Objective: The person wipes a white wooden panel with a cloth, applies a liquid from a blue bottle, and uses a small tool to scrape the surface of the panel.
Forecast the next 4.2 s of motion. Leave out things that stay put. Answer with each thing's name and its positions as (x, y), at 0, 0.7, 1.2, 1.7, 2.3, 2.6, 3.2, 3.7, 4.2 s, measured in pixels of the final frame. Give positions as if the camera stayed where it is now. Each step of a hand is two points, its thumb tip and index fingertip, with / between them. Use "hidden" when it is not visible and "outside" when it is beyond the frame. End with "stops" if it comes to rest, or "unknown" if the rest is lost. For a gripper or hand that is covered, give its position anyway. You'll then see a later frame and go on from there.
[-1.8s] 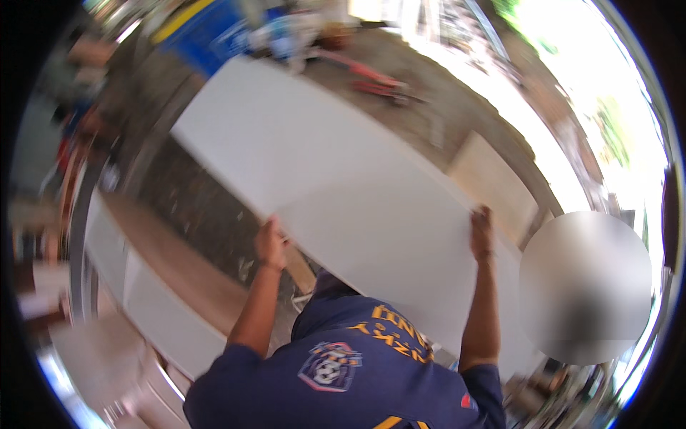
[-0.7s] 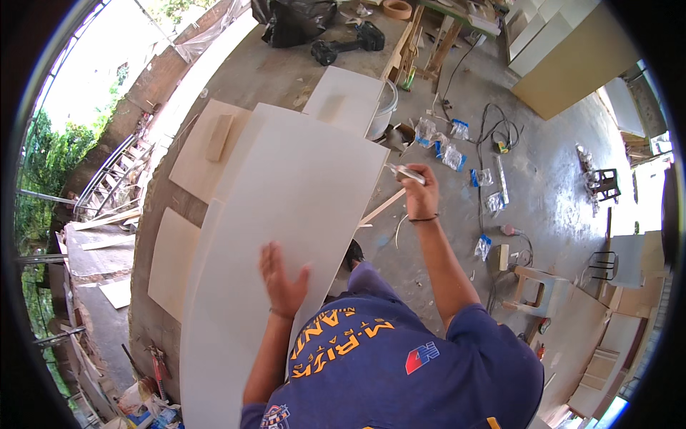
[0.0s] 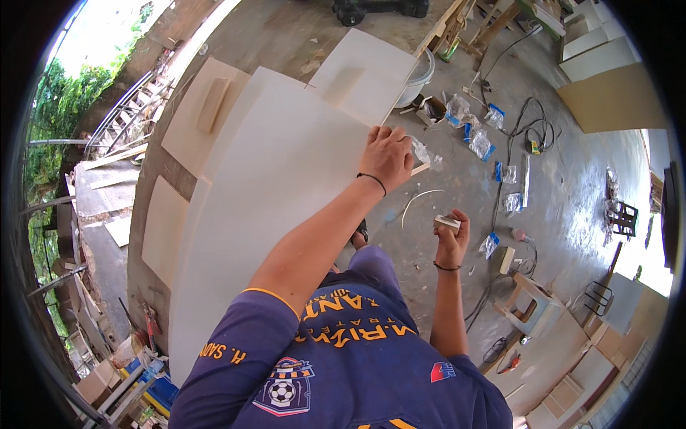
large white wooden panel: (263, 209) (276, 211) (284, 208) (286, 209) (283, 210) (281, 214) (278, 221) (252, 257) (254, 273)
small edge trimmer block: (447, 222) (419, 154) (425, 147) (424, 150) (430, 150) (426, 156) (367, 234) (353, 247) (353, 245)
left hand: (408, 153)/(405, 149) (214, 226)/(200, 215) (217, 226)/(201, 215) (217, 224)/(201, 213) (242, 232)/(227, 211) (241, 229)/(227, 210) (245, 220)/(228, 202) (247, 266)/(239, 248) (220, 352)/(201, 340)
right hand: (442, 226)/(453, 209) (422, 159)/(429, 140) (426, 151)/(433, 131) (426, 143)/(433, 132) (428, 145)/(440, 135) (422, 154)/(434, 144) (362, 237)/(378, 221) (349, 248)/(364, 232) (352, 243)/(366, 229)

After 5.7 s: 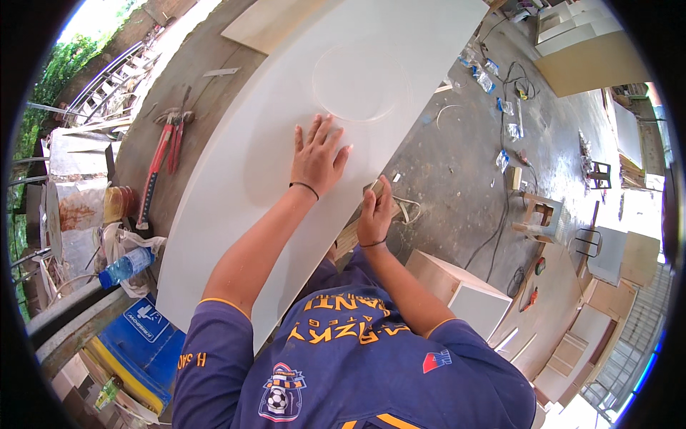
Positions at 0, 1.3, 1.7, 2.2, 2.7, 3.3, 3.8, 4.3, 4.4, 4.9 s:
large white wooden panel: (311, 139) (252, 235) (241, 245) (239, 253) (236, 257) (234, 248) (271, 206) (284, 180) (285, 180) (288, 186)
small edge trimmer block: (374, 187) (319, 267) (287, 314) (267, 341) (299, 361) (269, 328) (177, 210) (158, 207) stops
thin metal scraper blade: (221, 72) (221, 72) (221, 72) (221, 72) (221, 72) (221, 72) (221, 72) (233, 64) stops
left hand: (346, 148)/(341, 128) (217, 282)/(202, 262) (221, 277)/(205, 255) (225, 275)/(208, 251) (247, 306)/(243, 288) (257, 353)/(260, 338) (256, 358)/(232, 342) (269, 365)/(262, 364) (265, 365)/(264, 365) (252, 364)/(259, 357)
right hand: (368, 192)/(380, 180) (311, 271)/(328, 257) (282, 317)/(295, 309) (259, 345)/(271, 339) (301, 361)/(310, 354) (270, 331)/(277, 315) (183, 219)/(178, 195) (243, 68)/(244, 62) (243, 67)/(245, 62) (234, 76)/(234, 67)

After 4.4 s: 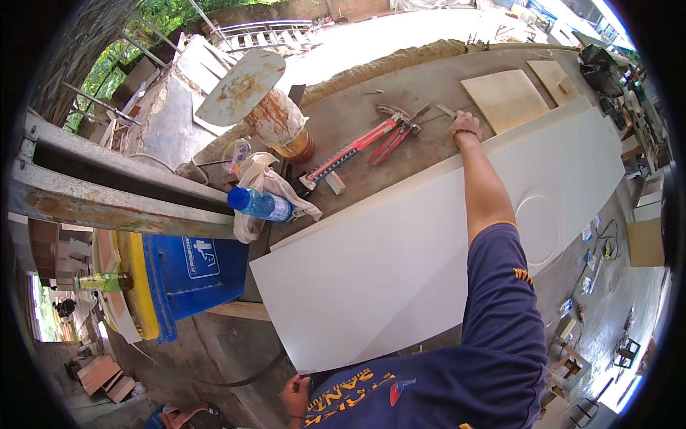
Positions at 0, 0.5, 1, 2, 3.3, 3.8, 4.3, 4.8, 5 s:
large white wooden panel: (434, 236) (435, 243) (434, 238) (375, 289) hidden hidden (363, 289) (369, 287) (371, 287)
thin metal scraper blade: (447, 110) (468, 115) (556, 298) (412, 344) hidden hidden hidden hidden hidden
left hand: (305, 378)/(299, 377) (295, 371)/(302, 368) (296, 364)/(299, 358) (333, 300)/(328, 269) unknown
right hand: (457, 122)/(458, 118) (460, 127)/(462, 120) (562, 286)/(560, 284) (418, 344)/(422, 334) (340, 360)/(333, 349) (309, 370)/(300, 359) (295, 373)/(288, 360) (312, 369)/(306, 353) (343, 363)/(343, 347)

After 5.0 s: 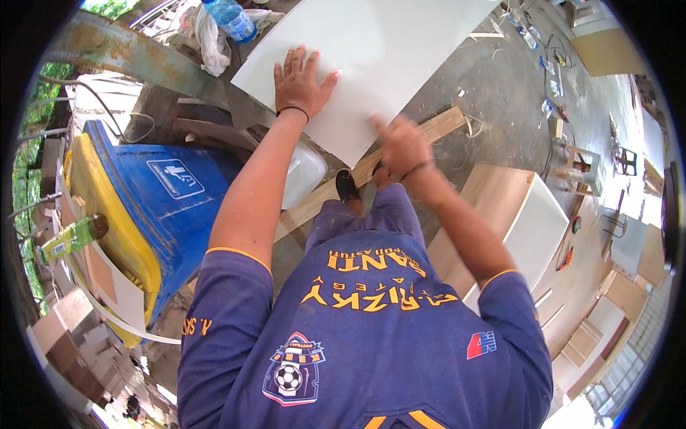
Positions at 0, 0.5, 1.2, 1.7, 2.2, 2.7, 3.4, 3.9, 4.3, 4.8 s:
large white wooden panel: (364, 43) (378, 39) (367, 38) (369, 36) (371, 35) (373, 30) (390, 20) (395, 18) (397, 17) (381, 17)
left hand: (335, 73)/(315, 50) (339, 75)/(318, 52) (335, 74)/(314, 52) (331, 76)/(313, 54) (324, 81)/(307, 57) (319, 84)/(304, 63) stops
right hand: (388, 141)/(375, 120) (357, 197)/(339, 181) (440, 92)/(433, 72) (438, 83)/(431, 65) (437, 82)/(425, 66) (422, 88)/(405, 72) (468, 44)/(463, 28) (461, 46)/(450, 30) (467, 48)/(457, 32) (447, 65)/(439, 48)

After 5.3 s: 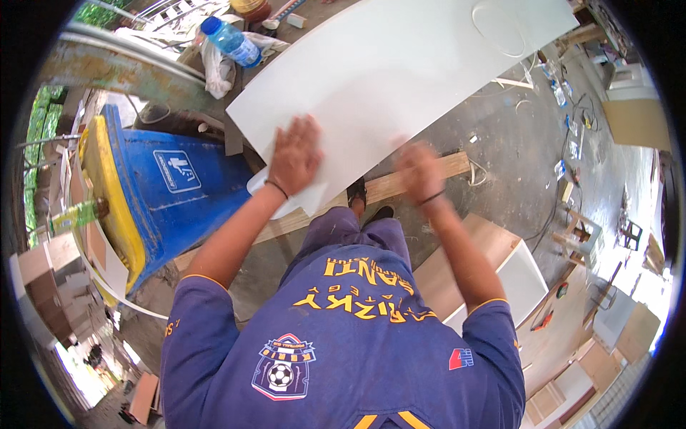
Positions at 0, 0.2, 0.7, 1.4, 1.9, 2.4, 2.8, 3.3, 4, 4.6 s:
large white wooden panel: (386, 70) (390, 73) (399, 81) (411, 54) (432, 41) (416, 54) (410, 56) (409, 53) (407, 49) (410, 58)
thin metal scraper blade: hidden (461, 100) (460, 177) (449, 258) (471, 266) (498, 144) (499, 67) (513, 61) hidden hidden
left hand: (319, 153)/(317, 124) (326, 219)/(327, 193) (268, 211)/(245, 191) (466, 110)/(475, 80) (504, 163)/(516, 166) (419, 147)/(437, 125) (350, 180)/(361, 163) unknown
right hand: (403, 159)/(396, 143) (463, 116)/(460, 95) (359, 229)/(347, 214) (444, 262)/(446, 257) (464, 267)/(467, 266) (490, 153)/(494, 149) (498, 82)/(499, 66) (510, 78)/(509, 66) (463, 105)/(455, 87) (425, 143)/(410, 125)

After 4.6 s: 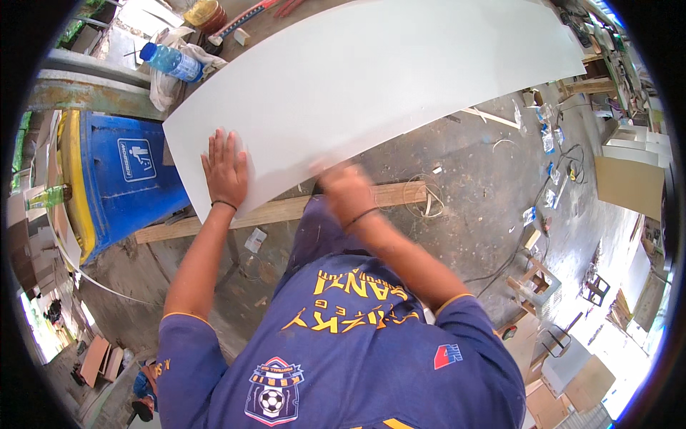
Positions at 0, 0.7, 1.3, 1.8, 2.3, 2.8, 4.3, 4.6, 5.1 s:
large white wooden panel: (359, 80) (350, 80) (351, 77) (361, 64) (359, 74) (350, 86) (379, 75) (388, 71) (397, 68)
thin metal scraper blade: hidden hidden hidden (432, 228) (473, 102) hidden hidden hidden hidden
left hand: (243, 155)/(232, 134) (234, 157)/(229, 136) (299, 193)/(295, 158) (410, 133)/(435, 118) (264, 201)/(274, 177) (291, 169)/(285, 128) (351, 159)/(367, 144) (361, 143)/(354, 118) (360, 144)/(349, 115)
right hand: (333, 182)/(317, 162) (365, 153)/(352, 134) (431, 180)/(433, 158) (426, 233)/(431, 223) (470, 110)/(477, 91) (439, 129)/(443, 113) (437, 128)/(428, 111) (482, 106)/(476, 91) (478, 109)/(475, 92)

